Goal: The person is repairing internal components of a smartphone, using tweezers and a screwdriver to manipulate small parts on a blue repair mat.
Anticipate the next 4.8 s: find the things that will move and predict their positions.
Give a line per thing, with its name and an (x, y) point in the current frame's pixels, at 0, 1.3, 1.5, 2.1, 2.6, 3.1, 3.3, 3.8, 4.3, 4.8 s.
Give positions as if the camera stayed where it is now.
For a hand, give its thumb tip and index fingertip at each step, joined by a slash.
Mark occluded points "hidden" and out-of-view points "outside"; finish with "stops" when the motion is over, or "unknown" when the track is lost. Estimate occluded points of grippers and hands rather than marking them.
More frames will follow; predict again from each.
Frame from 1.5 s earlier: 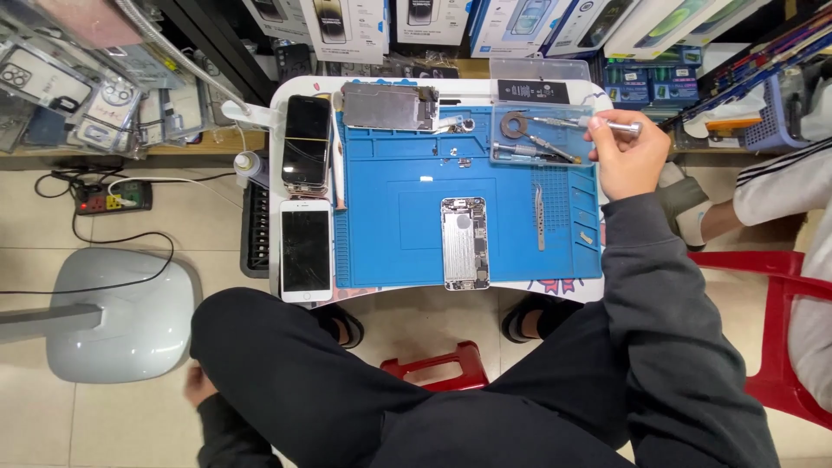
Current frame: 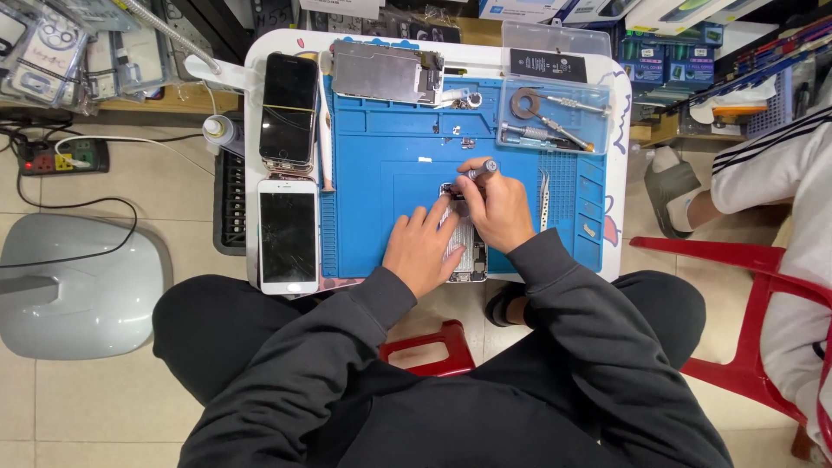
silver precision screwdriver: (476, 174) (466, 176) (459, 178) (463, 180) (458, 180) (452, 181) stops
right hand: (462, 176)/(460, 171) (455, 177)/(466, 151) (456, 180)/(460, 155) (466, 175)/(454, 159) (465, 175)/(449, 159) (460, 176)/(437, 159) (460, 174)/(444, 158) (464, 174)/(446, 155) (453, 179)/(436, 170) (460, 174)/(440, 166)

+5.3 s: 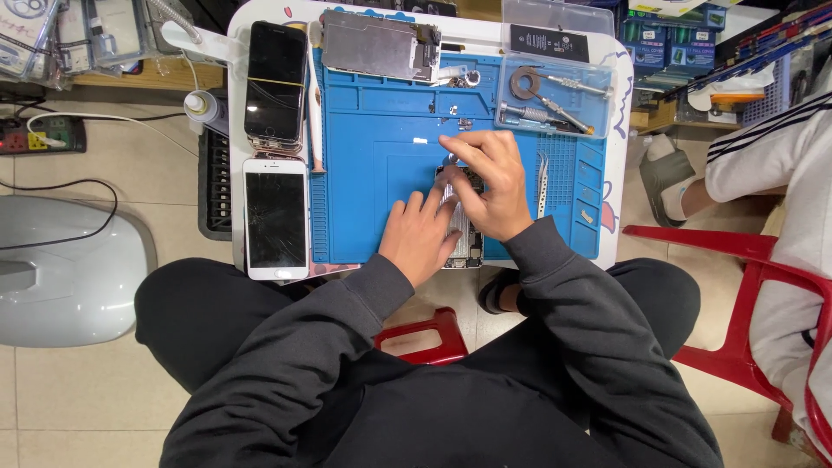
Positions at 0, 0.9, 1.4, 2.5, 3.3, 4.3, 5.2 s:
opened phone chassis: (459, 218) (459, 218) (459, 218) (459, 218) (459, 218) (440, 218) (413, 203)
silver precision screwdriver: (451, 160) (458, 158) (521, 126) (565, 90) (558, 100) stops
curved metal tweezers: (542, 187) (542, 187) (542, 187) (542, 187) (542, 193) (528, 161) (513, 175)
left hand: (460, 230)/(451, 199) (457, 234)/(451, 200) (459, 233)/(452, 199) (459, 235)/(453, 198) (457, 233)/(450, 199) (418, 209)/(424, 205) (426, 225)/(437, 210)
right hand: (450, 162)/(436, 140) (459, 164)/(460, 124) (504, 126)/(537, 128) (587, 94)/(575, 85) (536, 186)/(546, 170) (513, 154)/(518, 138) (492, 180)/(489, 170)

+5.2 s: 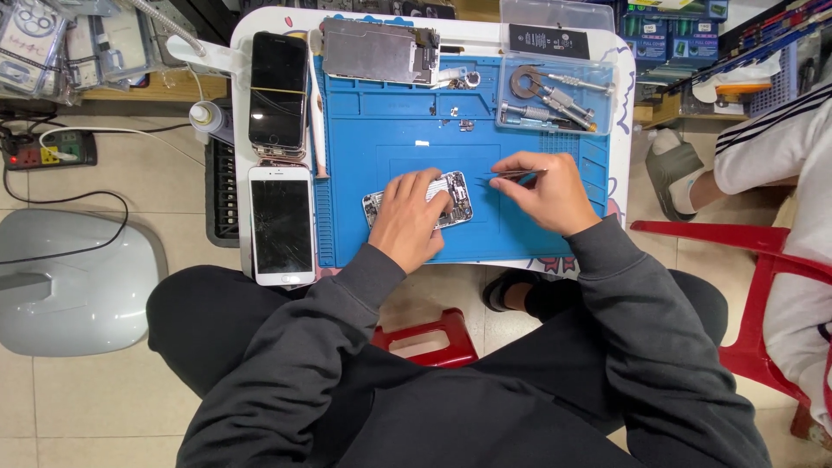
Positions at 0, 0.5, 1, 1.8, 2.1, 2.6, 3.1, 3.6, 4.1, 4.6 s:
curved metal tweezers: (516, 174) (489, 169) (488, 170) (486, 171) (485, 172) (486, 169) (485, 171) (488, 171) (494, 169) (488, 174)
left hand: (431, 226)/(442, 211) (447, 226)/(450, 191) stops
right hand: (496, 180)/(493, 169) (477, 175)/(476, 171) stops

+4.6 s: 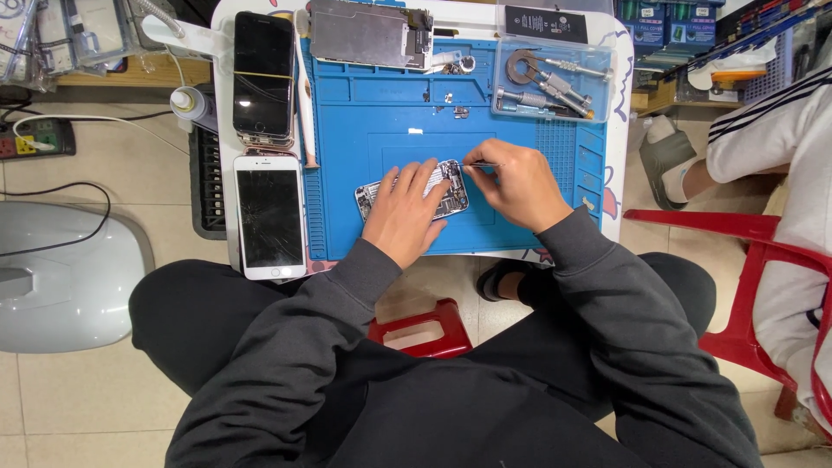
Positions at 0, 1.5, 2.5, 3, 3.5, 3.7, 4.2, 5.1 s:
curved metal tweezers: (484, 164) (494, 154) (495, 158) (499, 154) (513, 143) (518, 145) (515, 145) (513, 193)
left hand: (442, 221)/(444, 185) (442, 220)/(445, 184) (439, 184)/(441, 182) (439, 182)/(442, 179) (431, 177)/(435, 175) (434, 176)/(439, 176) (432, 175)/(438, 173) (439, 180)/(442, 168)
right hand: (473, 168)/(467, 165) (474, 162)/(473, 159) (463, 172)/(461, 169) (463, 170)/(461, 169) (482, 150)/(483, 144) (486, 153)/(488, 141) (485, 150)/(485, 138) (470, 177)/(466, 187)

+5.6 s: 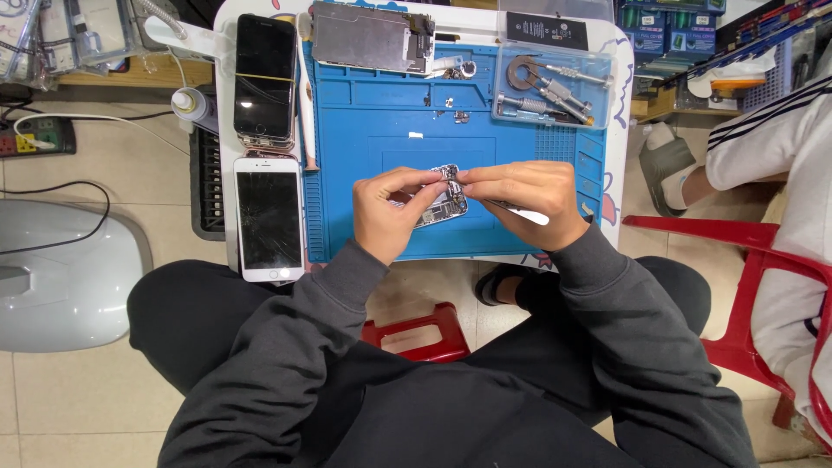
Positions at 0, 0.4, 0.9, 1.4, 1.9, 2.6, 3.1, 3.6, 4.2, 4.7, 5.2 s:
curved metal tweezers: (507, 205) (504, 208) (501, 208) (505, 204) (504, 202) (497, 192) (496, 193) (495, 195) (495, 193) (494, 190) (501, 181)
right hand: (471, 187)/(462, 197) (471, 190)/(459, 199) (472, 191)/(457, 200) (471, 186)/(459, 198) (467, 183)/(461, 197) (459, 180)/(455, 188) (458, 182)/(452, 192) (454, 184)/(452, 192) (455, 183)/(451, 191) (457, 181)/(451, 188) (462, 173)/(457, 180)

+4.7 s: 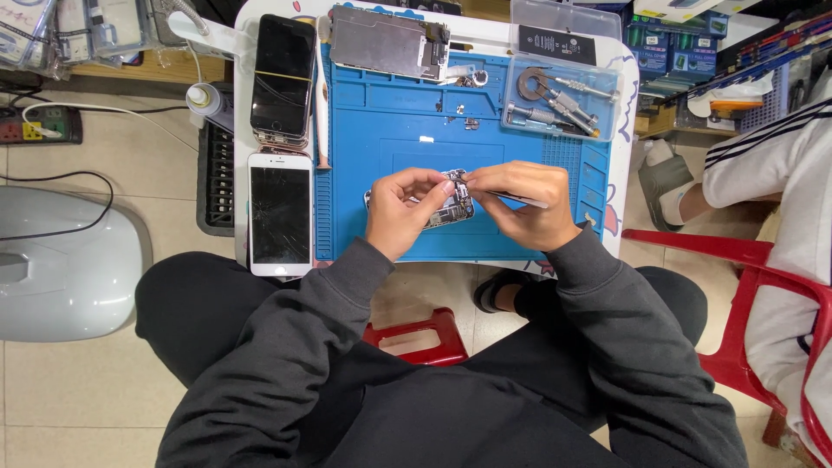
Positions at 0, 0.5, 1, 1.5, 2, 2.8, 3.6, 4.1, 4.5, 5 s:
curved metal tweezers: (506, 195) (513, 186) (483, 143) (449, 130) stops
left hand: (449, 186)/(447, 178) (457, 195)/(449, 173) (442, 232)/(445, 183) (445, 232)/(442, 191) stops
right hand: (470, 185)/(465, 192) (476, 177)/(470, 184) (456, 141)/(451, 135) (428, 125)/(422, 120) (426, 123)/(422, 116) (425, 127)/(424, 117) (427, 128)/(424, 123) stops

